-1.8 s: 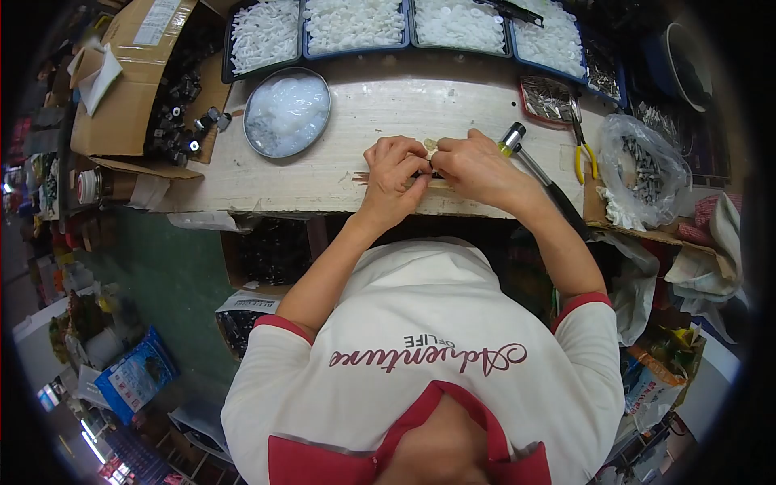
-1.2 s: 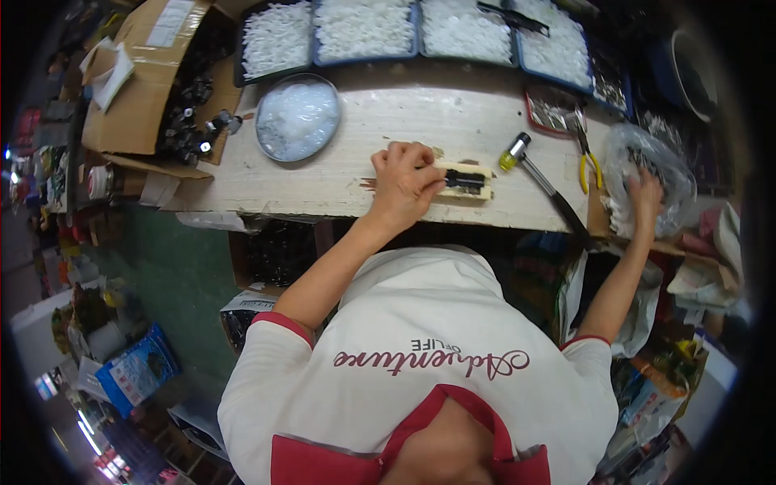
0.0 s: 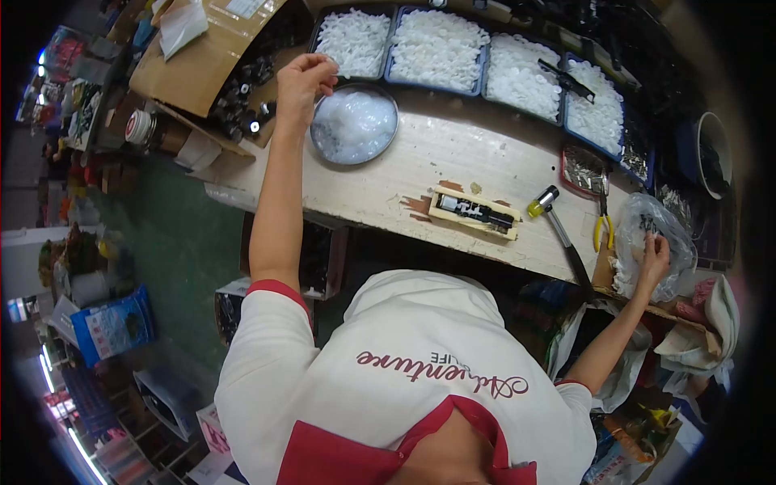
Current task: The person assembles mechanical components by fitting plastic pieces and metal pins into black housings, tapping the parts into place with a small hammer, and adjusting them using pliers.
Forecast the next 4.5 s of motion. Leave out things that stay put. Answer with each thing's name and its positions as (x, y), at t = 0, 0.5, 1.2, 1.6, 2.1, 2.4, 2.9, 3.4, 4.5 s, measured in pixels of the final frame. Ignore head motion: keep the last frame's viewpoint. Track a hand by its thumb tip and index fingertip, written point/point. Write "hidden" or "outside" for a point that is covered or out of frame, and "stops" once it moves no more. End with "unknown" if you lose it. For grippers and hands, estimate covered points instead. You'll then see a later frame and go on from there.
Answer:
grey rod part: hidden (636, 208) (530, 193) (502, 192) (498, 207) (511, 218) (502, 221) (498, 217) (505, 221)
small white plastic link: (333, 67) (321, 133) (410, 157) (472, 182) (481, 201) (482, 206) (484, 212) (481, 212) hidden
left hand: (335, 63)/(332, 61) (322, 136)/(317, 134) (411, 159)/(412, 148) (464, 186)/(466, 176) (472, 211)/(485, 201) (466, 216)/(471, 195) (473, 216)/(478, 198) (471, 218)/(476, 213) (472, 218)/(476, 212)
right hand: (651, 234)/(653, 236) (633, 206)/(640, 200) (525, 200)/(532, 187) (504, 202)/(510, 192) (500, 215)/(506, 205) (519, 227)/(524, 218) (510, 230)/(514, 220) (513, 227)/(512, 216) (579, 90)/(576, 74)

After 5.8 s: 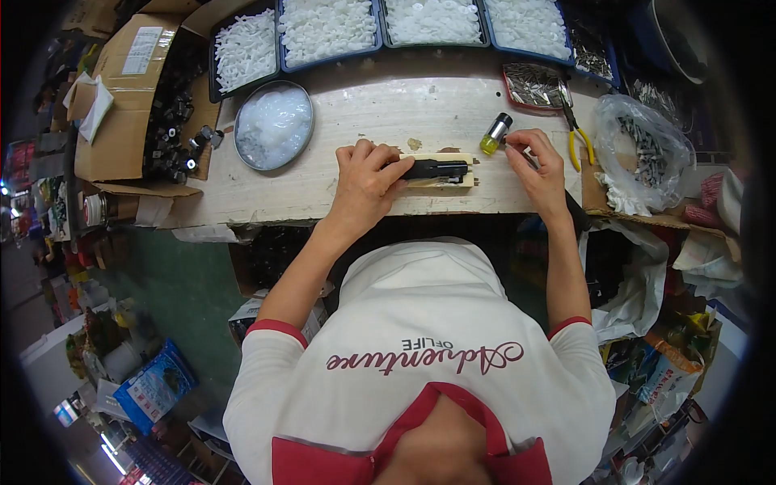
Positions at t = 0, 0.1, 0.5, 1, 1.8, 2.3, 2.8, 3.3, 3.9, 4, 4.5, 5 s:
small hammer with yellow tip: (532, 162) (532, 162) (531, 163) (493, 196) (481, 190) (457, 162) (432, 192) (538, 175) (527, 160) stops
yellow-handled pliers: (575, 131) (575, 131) (575, 131) (575, 131) (575, 131) (575, 131) (575, 131) (575, 131) (578, 128) (571, 132) (454, 183) (453, 200)
black plastic housing: (436, 176) (436, 176) (436, 176) hidden hidden hidden hidden hidden (386, 172) (386, 182) (390, 174) (379, 226)
black plastic housing cover: (429, 169) (428, 168) (425, 170) (421, 171) (414, 171) (407, 171) (405, 171) (442, 168) (385, 168) (384, 179) (384, 173) (371, 227)
left hand: (401, 184)/(410, 164) (400, 186)/(410, 161) (390, 184)/(417, 167) (384, 184)/(419, 169) (385, 180)/(408, 148) (386, 179)/(387, 135) (369, 194)/(336, 140) (430, 182)/(446, 150) (384, 136)/(392, 120) (386, 144)/(393, 128) (402, 170)/(404, 157) (385, 193)/(403, 197)
right hand: (511, 152)/(511, 141) (512, 154)/(511, 143) (520, 161)/(522, 147) (483, 193)/(479, 175) (466, 183)/(476, 181) (438, 144)/(447, 145) (409, 187)/(421, 186) (502, 140)/(512, 143) (575, 140)/(583, 139) (565, 140)/(572, 144) (447, 196)/(457, 185) (451, 215)/(462, 205)

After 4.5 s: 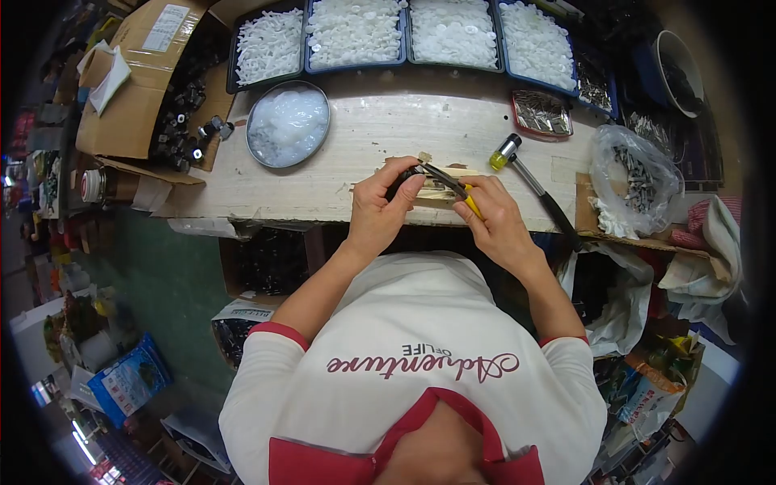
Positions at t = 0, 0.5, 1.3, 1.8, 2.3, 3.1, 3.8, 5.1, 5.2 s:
yellow-handled pliers: (464, 196) (462, 212) (562, 153) stops
black plastic housing: (401, 183) (385, 233) hidden hidden hidden hidden hidden hidden hidden
black plastic housing cover: (401, 181) (385, 231) hidden hidden hidden hidden hidden hidden hidden
black plastic housing: hidden hidden hidden outside outside (419, 172) (429, 183) stops
small metal motor: hidden hidden hidden hidden (224, 142) (211, 149) (377, 176) (397, 179) (397, 179)
left hand: (420, 179)/(421, 168) (402, 199)/(417, 205) (234, 188)/(230, 186) (233, 125)/(223, 124) (230, 143)/(220, 138) (222, 147)/(213, 142) (383, 188)/(381, 169) (379, 44)/(368, 34) (386, 42)/(374, 33)
right hand: (458, 208)/(467, 198) (459, 226)/(470, 217) (553, 163)/(565, 161) (455, 48)/(445, 35) outside (417, 187)/(410, 159) (395, 206)/(407, 167) (545, 113)/(544, 105) (543, 112)/(541, 105)

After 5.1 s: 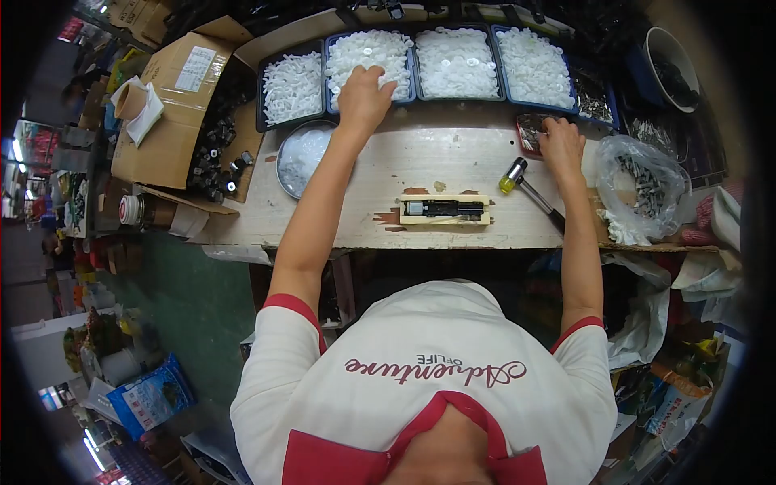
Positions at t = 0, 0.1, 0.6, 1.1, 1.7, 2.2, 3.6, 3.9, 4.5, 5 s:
white plastic gear: hidden hidden (377, 69) (437, 164) (436, 183) (431, 190) hidden hidden hidden hidden
thin metal pin: hidden hidden hidden (451, 164) (435, 178) (433, 190) hidden hidden hidden hidden
white plastic gear: hidden hidden hidden hidden hidden hidden hidden hidden (445, 70) (457, 180)
left hand: (391, 84)/(380, 76) (397, 82)/(385, 74) (379, 73)/(381, 73) (427, 159)/(436, 157) (433, 181)/(440, 176) (428, 197)/(434, 182) (435, 199)/(433, 185) (450, 90)/(441, 83) (444, 69)/(448, 68) (447, 181)/(452, 172)
right hand: (547, 133)/(546, 126) (546, 133)/(543, 127) (544, 132)/(538, 124) (468, 166)/(462, 161) (452, 184)/(440, 179) (436, 194)/(440, 190) (515, 152)/(507, 145) (546, 139)/(543, 133) (544, 137)/(541, 133) (469, 173)/(466, 169)

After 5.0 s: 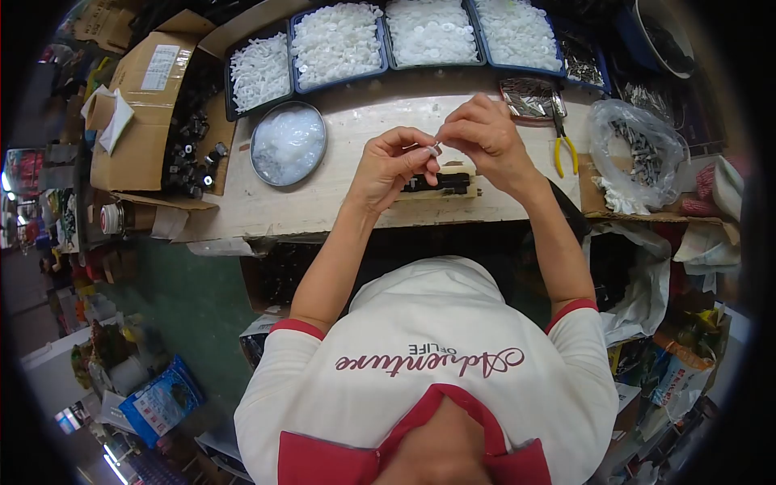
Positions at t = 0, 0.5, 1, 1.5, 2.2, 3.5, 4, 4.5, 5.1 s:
white plastic gear: (435, 150) (429, 165) (424, 166) hidden hidden hidden hidden hidden hidden
thin metal pin: (436, 142) (432, 160) (426, 166) hidden hidden hidden hidden hidden hidden
white plastic gear: hidden hidden hidden hidden hidden (512, 46) (455, 153) (437, 166) (427, 175)
thin metal pin: hidden hidden hidden hidden hidden hidden (467, 146) (438, 160) (429, 172)
left hand: (424, 152)/(429, 142) (422, 166)/(425, 161) (414, 169)/(420, 161) (417, 195)/(417, 175) (507, 65)/(498, 57) (515, 35)/(512, 39) (455, 160)/(461, 147) (429, 165)/(443, 158) (418, 170)/(438, 169)
right hand: (448, 142)/(444, 138) (442, 157)/(437, 154) (434, 171)/(433, 161) (434, 190)/(426, 182) (531, 105)/(533, 94) (542, 99)/(540, 95) (486, 146)/(478, 139) (465, 160)/(446, 157) (450, 169)/(436, 168)

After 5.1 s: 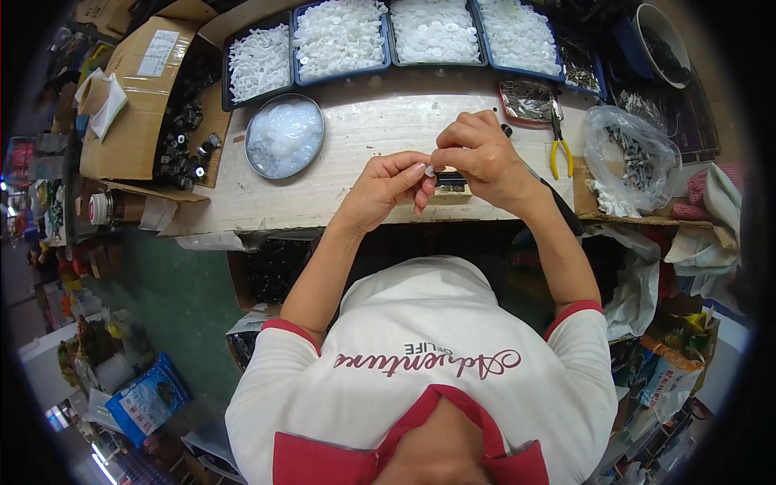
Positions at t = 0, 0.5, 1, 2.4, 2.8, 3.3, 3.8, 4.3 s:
white plastic gear: (429, 171) (416, 158) (422, 165) hidden hidden hidden hidden hidden
thin metal pin: (432, 167) (418, 156) (425, 165) hidden hidden hidden hidden hidden
small white plastic link: hidden hidden hidden hidden hidden hidden (229, 85) (275, 163)
grey rod part: hidden hidden hidden hidden hidden hidden (626, 151) (593, 133)
left hand: (421, 165)/(440, 165) (406, 154)/(422, 156) (408, 159)/(418, 150) (424, 186)/(425, 178) (423, 189)/(423, 177) (266, 72)/(261, 67) (224, 79)/(226, 77) (276, 171)/(272, 163)
right hand: (453, 165)/(440, 164) (439, 167)/(427, 157) (436, 171)/(436, 164) (607, 145)/(610, 139) (600, 156)/(606, 144) (599, 150)/(605, 148) (622, 153)/(626, 153) (591, 133)/(594, 127)

